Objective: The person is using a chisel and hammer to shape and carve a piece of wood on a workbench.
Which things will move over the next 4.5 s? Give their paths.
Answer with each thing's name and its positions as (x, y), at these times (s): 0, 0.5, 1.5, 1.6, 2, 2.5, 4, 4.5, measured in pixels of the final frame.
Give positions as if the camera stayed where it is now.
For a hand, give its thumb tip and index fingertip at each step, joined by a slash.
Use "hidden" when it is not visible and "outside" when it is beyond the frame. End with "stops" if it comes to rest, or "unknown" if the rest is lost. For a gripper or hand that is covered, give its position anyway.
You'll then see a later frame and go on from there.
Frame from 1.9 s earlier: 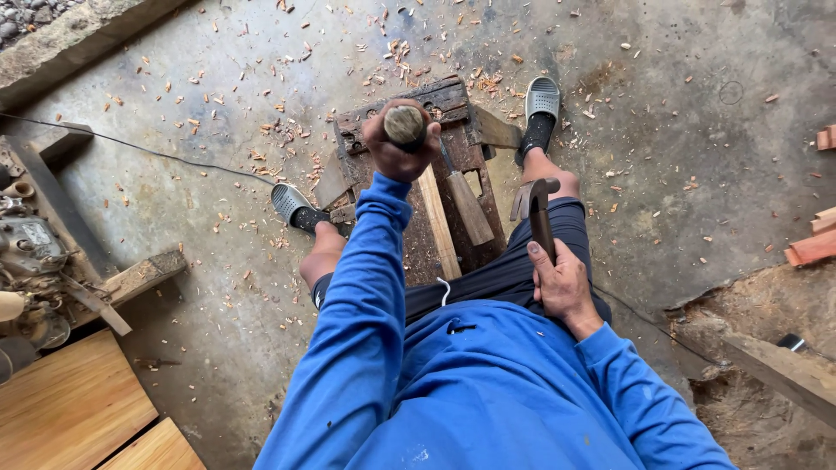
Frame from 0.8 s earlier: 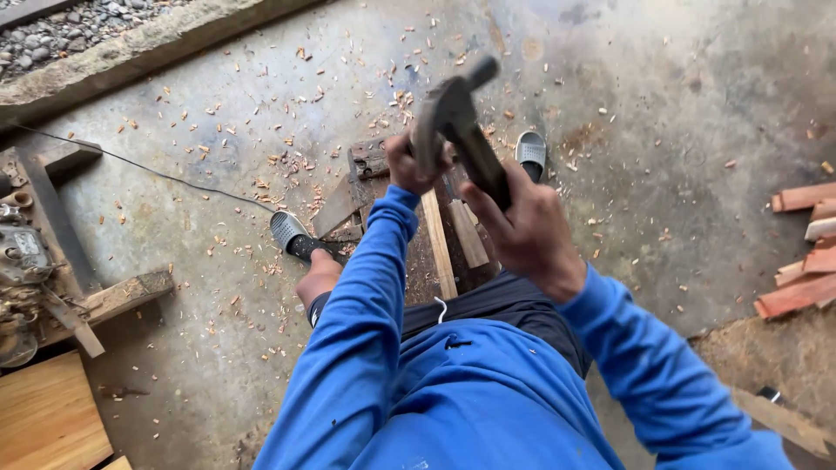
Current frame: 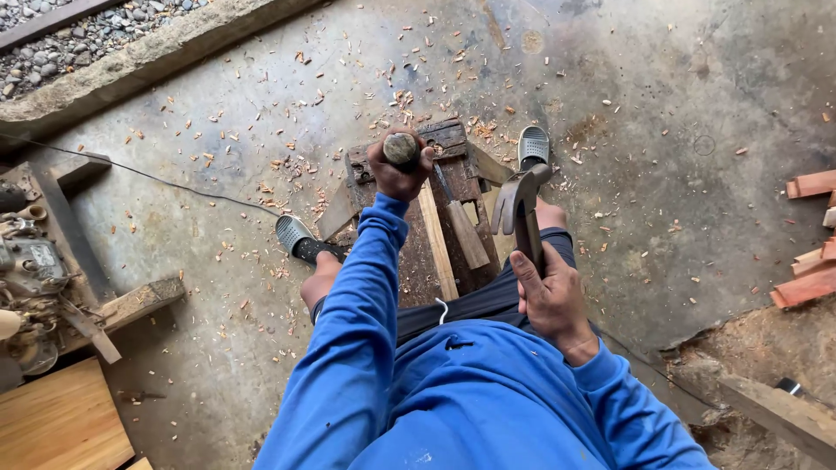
claw hammer: (526, 228) (518, 205) (572, 268) (552, 261) (555, 258) (558, 255) (588, 362) (555, 389)
chisel with black wrapped handle: (402, 157) (413, 153) (395, 230) (403, 225) (405, 217) (397, 235) stops
chisel with plain wooden handle: (461, 219) (461, 219) (461, 219) (461, 219) (461, 219) (478, 202) (437, 232) (440, 240)
left hand: (429, 146)/(419, 141) (438, 148)/(427, 141) (394, 180)/(366, 177) (401, 194)/(377, 197) (422, 212)/(390, 198) (495, 230)/(501, 201) (460, 251)/(456, 234) (465, 258)/(460, 243)
right hand: (515, 254)/(514, 263) (509, 236)/(509, 242) (560, 269)/(554, 287) (547, 267)/(543, 286) (547, 261)/(541, 281) (550, 263)/(543, 281) (520, 339)/(536, 310) (497, 345)/(514, 331)

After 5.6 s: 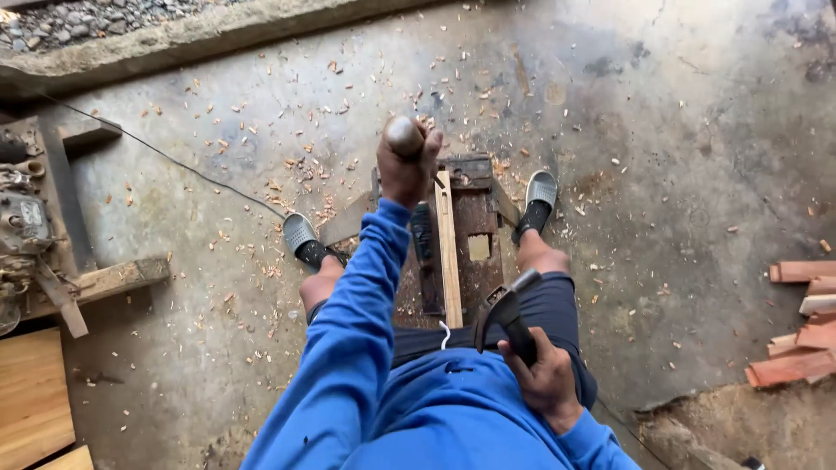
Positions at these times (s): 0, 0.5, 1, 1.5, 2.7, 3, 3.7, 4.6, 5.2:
claw hammer: (516, 329) (544, 331) (557, 317) (613, 357) (556, 378) (544, 317) (543, 295) (523, 34) (471, 103)
chisel with plain wooden handle: (413, 150) (474, 246) (477, 248) (472, 247) (468, 260) (472, 253) (422, 127) (451, 146) (451, 150)
left hand: (442, 140)/(430, 142) (504, 270)/(503, 253) (505, 274)/(504, 253) (504, 261)/(497, 244) (487, 285)/(490, 268) (485, 254)/(491, 248) (427, 110)/(419, 106) (474, 137)/(459, 120) (470, 142)/(456, 128)
right hand: (504, 343)/(521, 340) (526, 342)/(538, 348) (537, 324)/(543, 327) (551, 348)/(566, 327) (507, 358)/(524, 345) (525, 328)/(544, 330) (526, 309)/(533, 326) (524, 16)/(518, 37) (479, 98)/(503, 104)

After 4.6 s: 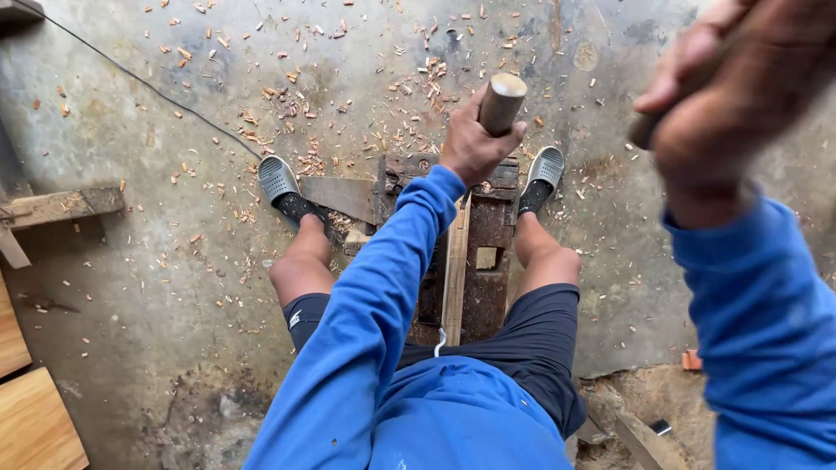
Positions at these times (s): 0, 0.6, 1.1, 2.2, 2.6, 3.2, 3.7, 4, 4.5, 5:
claw hammer: (699, 81) (539, 87) (539, 66) (660, 119) (633, 222) (812, 308) (533, 217) (666, 202) (471, 205) (550, 159)
chisel with plain wooden handle: (491, 128) (486, 126) (487, 122) (472, 127) (470, 181) (493, 196) (464, 193) (457, 192) (441, 206) (471, 168)
left hand: (525, 127)/(511, 93) (514, 124)/(500, 96) (515, 122)/(499, 101) (514, 120)/(495, 114) (510, 170)/(492, 155) (519, 192)/(514, 170) (504, 192)/(494, 168) (491, 188)/(479, 181) (480, 204)/(477, 196) (504, 172)/(491, 154)
right hand: (724, 63)/(681, 70) (554, 86)/(581, 101) (534, 93)/(568, 106) (622, 161)/(626, 144) (593, 231)/(594, 217) outside/(772, 253) (525, 244)/(544, 227) (621, 239)/(643, 218) (466, 238)/(503, 201) (540, 178)/(567, 164)

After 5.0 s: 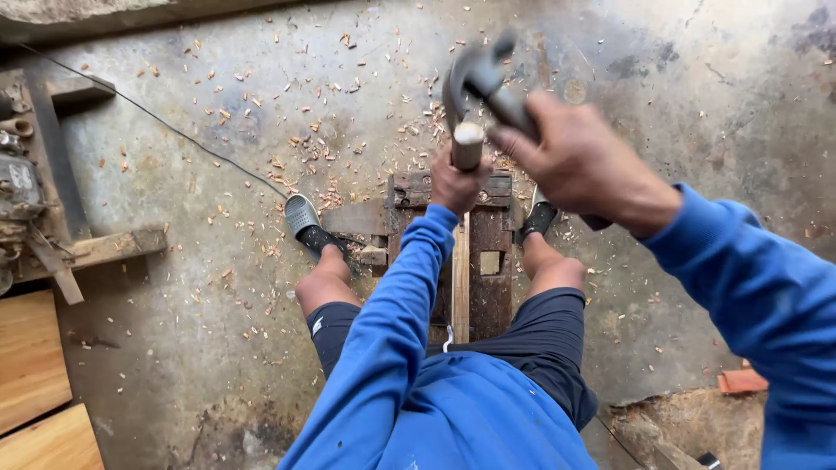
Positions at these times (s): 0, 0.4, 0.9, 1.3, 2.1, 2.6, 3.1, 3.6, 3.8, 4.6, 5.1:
claw hammer: (512, 115) (514, 120) (603, 75) (597, 122) (651, 122) (633, 107) (555, 66) (511, 116) (560, 38) (559, 328) (555, 309)
chisel with plain wooden handle: (465, 157) (465, 141) (456, 177) (463, 169) (468, 170) (469, 159) (469, 133) (447, 131) (457, 128) (420, 228) (455, 194)
left hand: (494, 157)/(483, 143) (489, 138)/(478, 132) (460, 172)/(481, 173) (493, 165)/(484, 164) (496, 166)/(486, 163) (495, 162)/(487, 150) (491, 133)/(481, 134) (470, 129)/(461, 127) (478, 124)/(469, 124) (458, 217)/(442, 212) (474, 217)/(465, 185)
right hand: (505, 130)/(528, 119) (502, 121)/(528, 119) (582, 75)/(581, 90) (578, 127)/(578, 141) (604, 149)/(623, 119) (567, 133)/(581, 124) (529, 84)/(545, 83) (497, 112)/(521, 123) (514, 57)/(525, 77) (550, 312)/(549, 322) (547, 305)/(545, 316)

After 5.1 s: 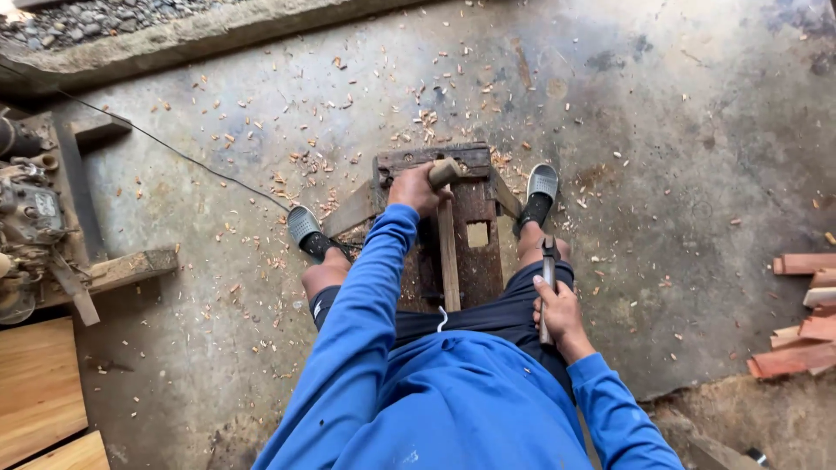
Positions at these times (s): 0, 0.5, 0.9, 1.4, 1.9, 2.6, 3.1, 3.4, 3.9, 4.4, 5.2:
chisel with plain wooden handle: (434, 180) (439, 185) (436, 176) (437, 181) (438, 191) (433, 162) (437, 173) (429, 161) (375, 113) (413, 143) (442, 155)
left hand: (453, 197)/(442, 172) (437, 196)/(437, 180) (434, 191)/(431, 178) (436, 192)/(436, 175) (442, 201)/(440, 187) (440, 175)/(431, 152) (435, 177)/(435, 165) (424, 168)/(420, 150) (398, 83)/(383, 83) (443, 143)/(433, 138) (466, 161)/(457, 148)
right hand: (538, 280)/(540, 294) (538, 272)/(538, 286) (539, 271)/(537, 284) (540, 270)/(537, 283) (546, 267)/(542, 280) (546, 264)/(540, 277) (547, 263)/(539, 276) (548, 266)/(540, 278) (546, 263)/(539, 277) (544, 263)/(536, 277) (539, 259)/(538, 272)

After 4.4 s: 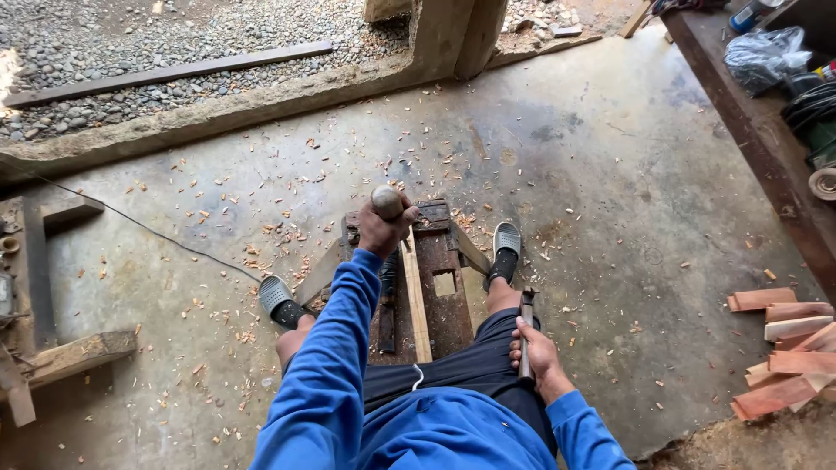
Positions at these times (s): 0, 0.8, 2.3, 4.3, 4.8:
claw hammer: (525, 329) (526, 322) (466, 245) (523, 334) (522, 337)
chisel with plain wooden handle: (392, 213) (418, 221) stops
left hand: (419, 211)/(409, 208) (439, 224)/(431, 214) (431, 215)/(421, 207) unknown
right hand: (522, 318)/(517, 334) (517, 313)/(518, 327) (458, 269)/(470, 267) (512, 329)/(519, 347) (512, 332)/(518, 352)

